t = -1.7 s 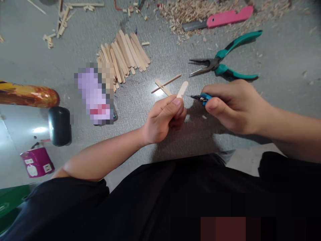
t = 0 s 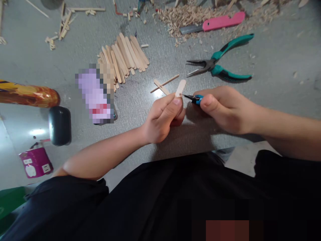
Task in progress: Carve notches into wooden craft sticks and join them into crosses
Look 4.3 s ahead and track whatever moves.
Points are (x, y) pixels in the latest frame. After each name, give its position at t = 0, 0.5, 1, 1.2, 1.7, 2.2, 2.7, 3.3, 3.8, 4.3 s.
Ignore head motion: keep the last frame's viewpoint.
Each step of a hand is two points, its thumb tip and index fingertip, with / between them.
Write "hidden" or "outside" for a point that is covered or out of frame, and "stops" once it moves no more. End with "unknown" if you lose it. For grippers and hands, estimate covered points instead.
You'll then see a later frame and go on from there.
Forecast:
wooden craft stick: (180, 90) (180, 88) (181, 91) (181, 92) (183, 104) (179, 93) (176, 91) (177, 97) (175, 92) (168, 90)
blue utility knife: (198, 100) (204, 96) (202, 98) (202, 99) (200, 109) (200, 100) (200, 99) (199, 102) (197, 97) (200, 97)
left hand: (187, 93)/(171, 119) (182, 88)/(170, 114) (182, 92)/(168, 116) (180, 94)/(168, 117) (178, 114)/(172, 128) (176, 100)/(171, 123) (178, 94)/(166, 118) (178, 101)/(168, 122) (176, 91)/(169, 118) (175, 93)/(167, 116)
right hand: (197, 103)/(214, 114) (200, 100)/(222, 109) (190, 110)/(214, 109) (190, 111)/(211, 110) (189, 120)/(209, 116) (185, 107)/(201, 107) (184, 105)/(200, 106) (184, 110)/(198, 109) (181, 106)/(188, 99) (181, 109)/(194, 96)

